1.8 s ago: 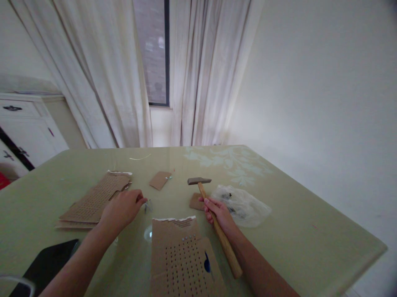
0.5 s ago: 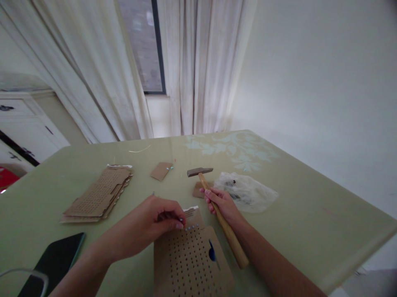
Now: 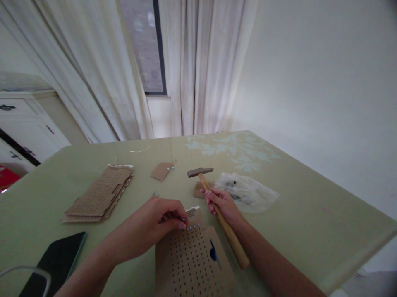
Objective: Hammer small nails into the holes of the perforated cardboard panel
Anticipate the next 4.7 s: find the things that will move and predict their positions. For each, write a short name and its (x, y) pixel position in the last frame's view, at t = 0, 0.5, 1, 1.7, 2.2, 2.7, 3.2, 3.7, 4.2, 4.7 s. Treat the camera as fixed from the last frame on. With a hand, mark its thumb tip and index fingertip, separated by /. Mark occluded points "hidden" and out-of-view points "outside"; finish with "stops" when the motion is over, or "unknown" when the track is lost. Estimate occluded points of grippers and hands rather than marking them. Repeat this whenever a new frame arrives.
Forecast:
hammer with wooden handle: (218, 213) (218, 213) (218, 213) (218, 213) (226, 196) (228, 229) (234, 226) (229, 241) (229, 238) (226, 236)
left hand: (184, 223)/(186, 231) (182, 224)/(186, 232) (181, 223)/(186, 232) (181, 223)/(186, 231) (185, 226)/(187, 227) (183, 229)/(185, 235) (183, 231)/(184, 236) (177, 231)/(177, 241) (183, 253)/(181, 236) (184, 255)/(183, 232)
right hand: (204, 191)/(200, 193) (204, 191)/(200, 193) (203, 192)/(201, 195) (203, 192)/(200, 195) (223, 204)/(217, 198) (232, 239)/(218, 229) (233, 236)/(222, 226) (232, 252)/(221, 245) (229, 249)/(217, 240) (230, 246)/(215, 234)

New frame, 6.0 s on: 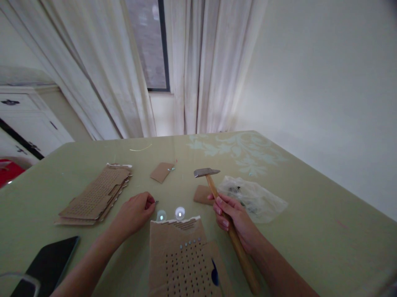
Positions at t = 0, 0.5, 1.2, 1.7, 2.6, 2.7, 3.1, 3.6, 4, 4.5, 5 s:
small steel nail: (155, 202) (163, 206) (176, 237) stops
left hand: (151, 203)/(151, 206) (162, 208)/(163, 207) (173, 240)/(178, 246) (174, 241)/(179, 247) (175, 242)/(181, 249) stops

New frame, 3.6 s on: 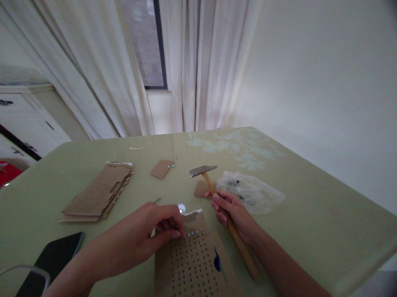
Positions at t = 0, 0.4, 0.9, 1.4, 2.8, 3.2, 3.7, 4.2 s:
hammer with wooden handle: (226, 214) (226, 214) (226, 214) (227, 212) (235, 241) (238, 241) (237, 244) (232, 255)
right hand: (212, 194)/(208, 198) (212, 195)/(208, 198) (212, 195)/(208, 198) (213, 194)/(208, 196) (239, 257)/(225, 241) (239, 260)/(230, 254) (240, 264)/(228, 249) (237, 273)/(226, 255)

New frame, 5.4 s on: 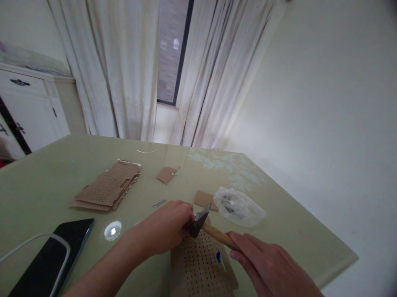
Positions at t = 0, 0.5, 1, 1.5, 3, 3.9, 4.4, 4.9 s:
hammer with wooden handle: (230, 242) (240, 232) (237, 234) (244, 229) (238, 227) (222, 214) stops
small steel nail: hidden hidden hidden hidden hidden (161, 202) (187, 212) (175, 197)
left hand: (184, 230)/(187, 237) (184, 233)/(191, 238) (188, 228)/(193, 232) (193, 229)/(190, 234) (193, 251)/(194, 226) (159, 201)/(158, 206) (186, 213)/(187, 219) (176, 197)/(174, 201)
right hand: (236, 252)/(225, 241) (240, 238)/(232, 234) (238, 240)/(231, 241) (246, 238)/(236, 230) (235, 235)/(229, 233) (216, 194)/(209, 198) stops

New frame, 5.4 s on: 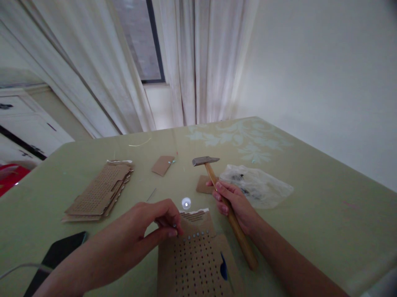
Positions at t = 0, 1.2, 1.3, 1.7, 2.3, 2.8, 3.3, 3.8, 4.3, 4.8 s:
hammer with wooden handle: (226, 205) (225, 206) (225, 205) (224, 205) (235, 204) (249, 226) (236, 243) (240, 240) (233, 251) (234, 246)
small steel nail: (176, 230) (179, 231) (179, 230) (180, 231) (180, 243) (182, 244) (180, 250) (179, 248) stops
left hand: (177, 229)/(178, 235) (177, 231)/(181, 237) (178, 231)/(181, 237) (179, 231)/(182, 238) (179, 235)/(183, 239) (183, 234)/(188, 241) (182, 236)/(189, 245) (189, 249)/(188, 221) (188, 250)/(194, 242) (188, 248)/(192, 225)
right hand: (216, 184)/(210, 187) (214, 185)/(209, 188) (214, 184)/(208, 188) (214, 184)/(209, 189) (222, 190)/(216, 192) (243, 240)/(228, 234) (239, 257)/(228, 242) (241, 254)/(225, 231) (240, 269)/(225, 236) (239, 263)/(225, 235)

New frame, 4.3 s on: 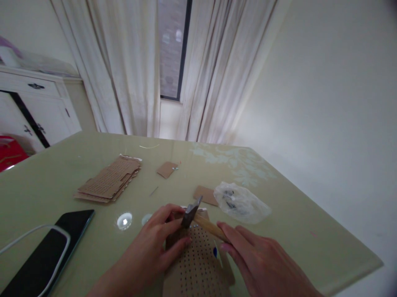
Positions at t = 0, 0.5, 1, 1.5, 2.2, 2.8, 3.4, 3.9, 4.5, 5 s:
hammer with wooden handle: (223, 235) (223, 235) (229, 215) (223, 212) (220, 214) (220, 213) (220, 214) (231, 219) (225, 227) (225, 232)
small steel nail: (154, 191) (154, 191) (154, 191) (158, 200) (166, 217) (172, 224) (176, 224) (183, 223) (183, 226) (184, 227)
left hand: (185, 238)/(190, 233) (184, 237)/(191, 219) (181, 226)/(182, 203) (156, 204)/(156, 207) (169, 218)/(172, 220) (169, 223)/(176, 229) (175, 223)/(179, 229) (180, 223)/(182, 232) (180, 224)/(184, 233) (181, 227)/(184, 234)
right hand: (228, 244)/(217, 227) (226, 245)/(217, 228) (228, 220)/(220, 216) (214, 191)/(209, 197) (211, 193)/(206, 199) (211, 194)/(206, 200) (209, 195)/(204, 201) (231, 224)/(225, 226) (227, 236)/(217, 227) (228, 242)/(217, 229)

